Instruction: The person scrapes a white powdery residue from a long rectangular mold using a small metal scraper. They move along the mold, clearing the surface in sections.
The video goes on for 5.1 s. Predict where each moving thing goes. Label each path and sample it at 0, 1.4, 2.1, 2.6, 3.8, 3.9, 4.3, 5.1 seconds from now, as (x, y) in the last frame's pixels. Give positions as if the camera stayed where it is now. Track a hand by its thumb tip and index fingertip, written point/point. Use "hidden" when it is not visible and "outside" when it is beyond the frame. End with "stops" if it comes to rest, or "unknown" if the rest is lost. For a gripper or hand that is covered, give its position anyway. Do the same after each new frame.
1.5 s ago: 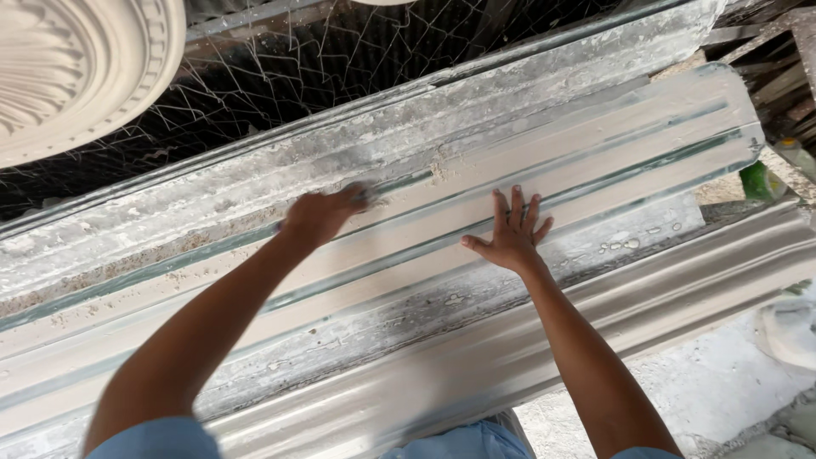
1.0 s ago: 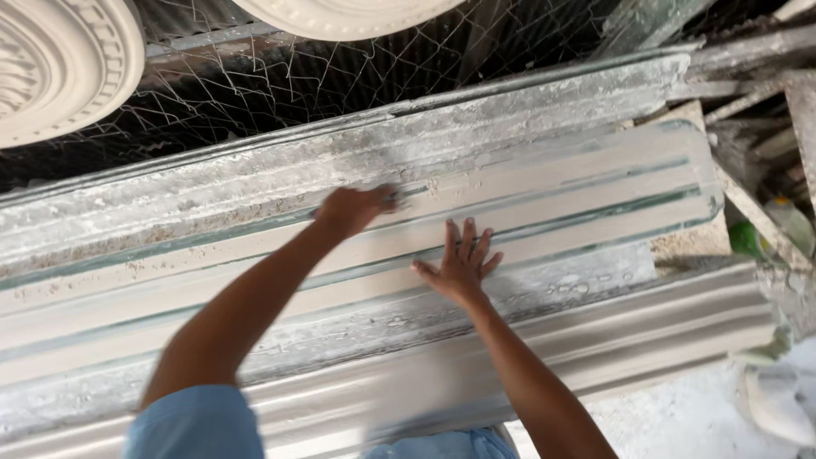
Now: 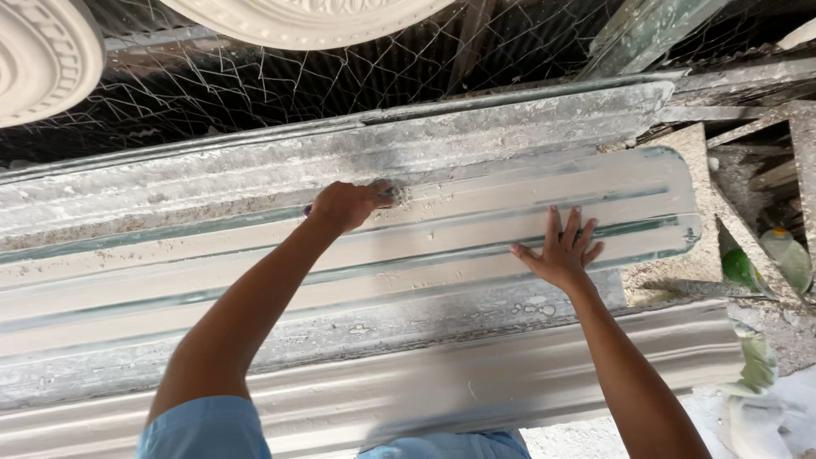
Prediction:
small metal scraper: (380, 195) (412, 185) (437, 184) (501, 181) (478, 173) (449, 181) (556, 168) (512, 178)
left hand: (362, 202)/(394, 203) (416, 206)/(420, 183) (422, 197)/(447, 194) (495, 193)/(503, 192) (470, 186)/(489, 180) (456, 192)/(461, 174) (562, 180)/(568, 168) (517, 188)/(529, 179)
right hand: (514, 249)/(552, 209) (513, 243)/(553, 205) (510, 244)/(548, 206) (506, 248)/(546, 207) (510, 246)/(553, 208) (515, 244)/(559, 205) (530, 251)/(557, 207) (675, 213)/(725, 181)

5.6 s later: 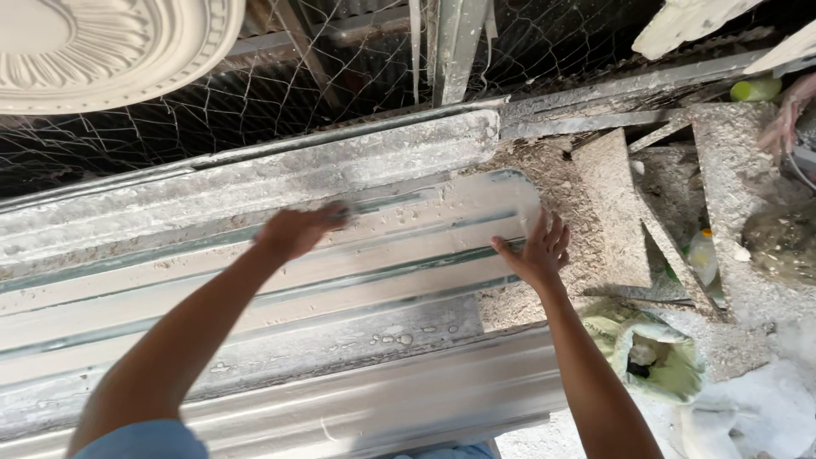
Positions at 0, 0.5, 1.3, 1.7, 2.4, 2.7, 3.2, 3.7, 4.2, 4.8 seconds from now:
small metal scraper: (331, 215) (356, 207) (416, 188) (401, 196) (444, 187) (409, 193) (424, 187) (462, 180) (493, 178) (496, 167)
left hand: (327, 232)/(349, 221) (340, 226)/(358, 208) (405, 206)/(418, 195) (407, 208)/(404, 190) (425, 197)/(451, 197) (407, 207)/(425, 197) (416, 201)/(435, 199) (457, 203)/(461, 187) (481, 194)/(489, 189) (491, 180)/(505, 183)

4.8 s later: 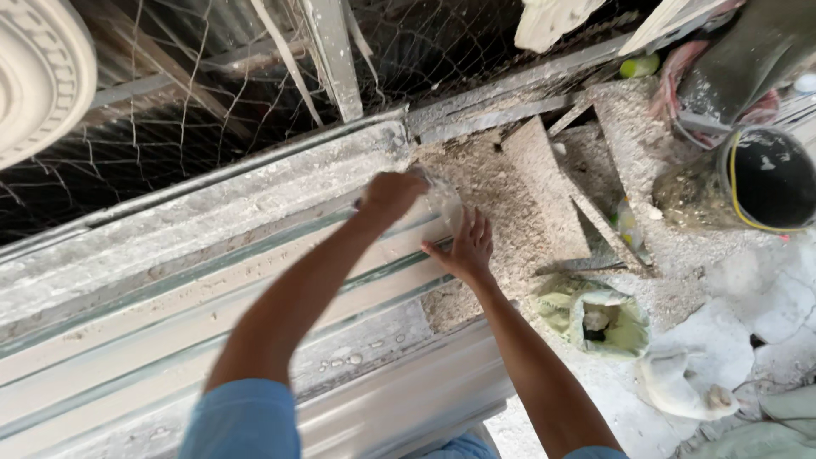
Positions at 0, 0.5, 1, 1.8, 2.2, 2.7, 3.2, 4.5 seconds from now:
small metal scraper: (414, 180) (404, 188) (367, 204) (311, 286) (395, 347) (378, 355) (430, 374) (473, 267)
left hand: (412, 193)/(426, 193) (407, 203)/(417, 197) (369, 218)/(378, 209) (322, 291)/(314, 274) (394, 359)/(390, 344) (385, 349)/(376, 354) (427, 413)/(424, 366) (496, 313)/(484, 295)
right hand: (425, 250)/(470, 209) (423, 250)/(467, 209) (422, 250)/(465, 211) (419, 246)/(467, 208) (489, 269)/(533, 246) outside (641, 421)/(661, 400) (486, 244)/(465, 252)

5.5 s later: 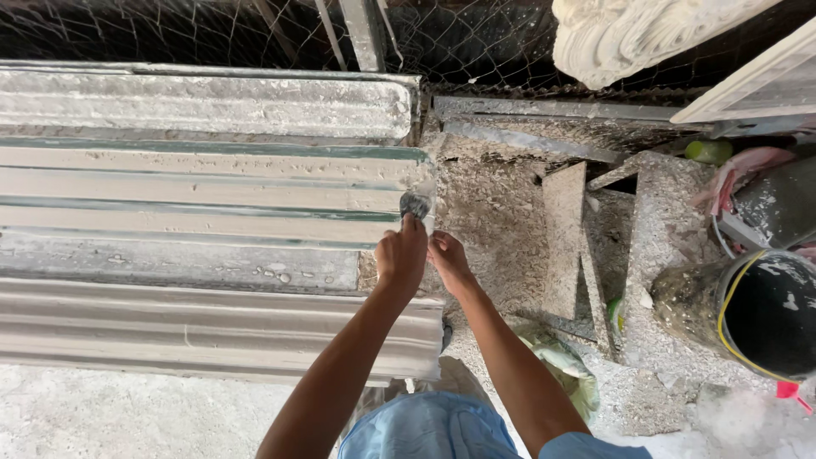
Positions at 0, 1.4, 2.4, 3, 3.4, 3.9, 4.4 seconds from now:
small metal scraper: (412, 210) (413, 209) (419, 202) (401, 257) (414, 243) (425, 190) (431, 202)
left hand: (412, 258)/(408, 240) (412, 230)/(409, 217) (399, 245)/(412, 214) (397, 284)/(401, 263) (411, 266)/(411, 246) (423, 231)/(420, 209) (426, 240)/(426, 218)
right hand: (426, 237)/(420, 238) (426, 239)/(424, 243) (430, 241)/(424, 239) (448, 234)/(425, 236) (453, 231)/(426, 235) stops

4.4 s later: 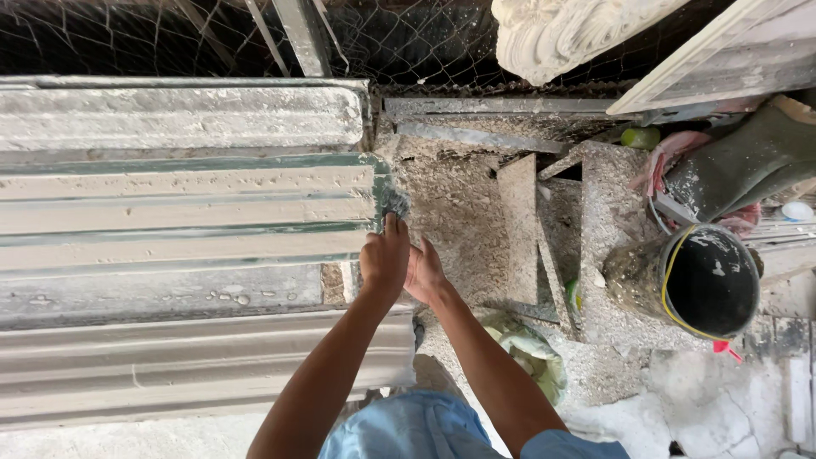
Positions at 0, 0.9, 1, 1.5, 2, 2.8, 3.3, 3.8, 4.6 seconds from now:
small metal scraper: (393, 212) (386, 170) (380, 174) (228, 353) outside outside outside outside outside
left hand: (392, 251)/(389, 229) (388, 190)/(389, 178) (372, 219)/(378, 192) (237, 401)/(225, 368) outside outside outside outside outside
right hand: (424, 238)/(386, 243) (419, 239)/(392, 247) (417, 232)/(389, 237) (395, 223)/(375, 221) (343, 220)/(345, 232) outside outside outside outside

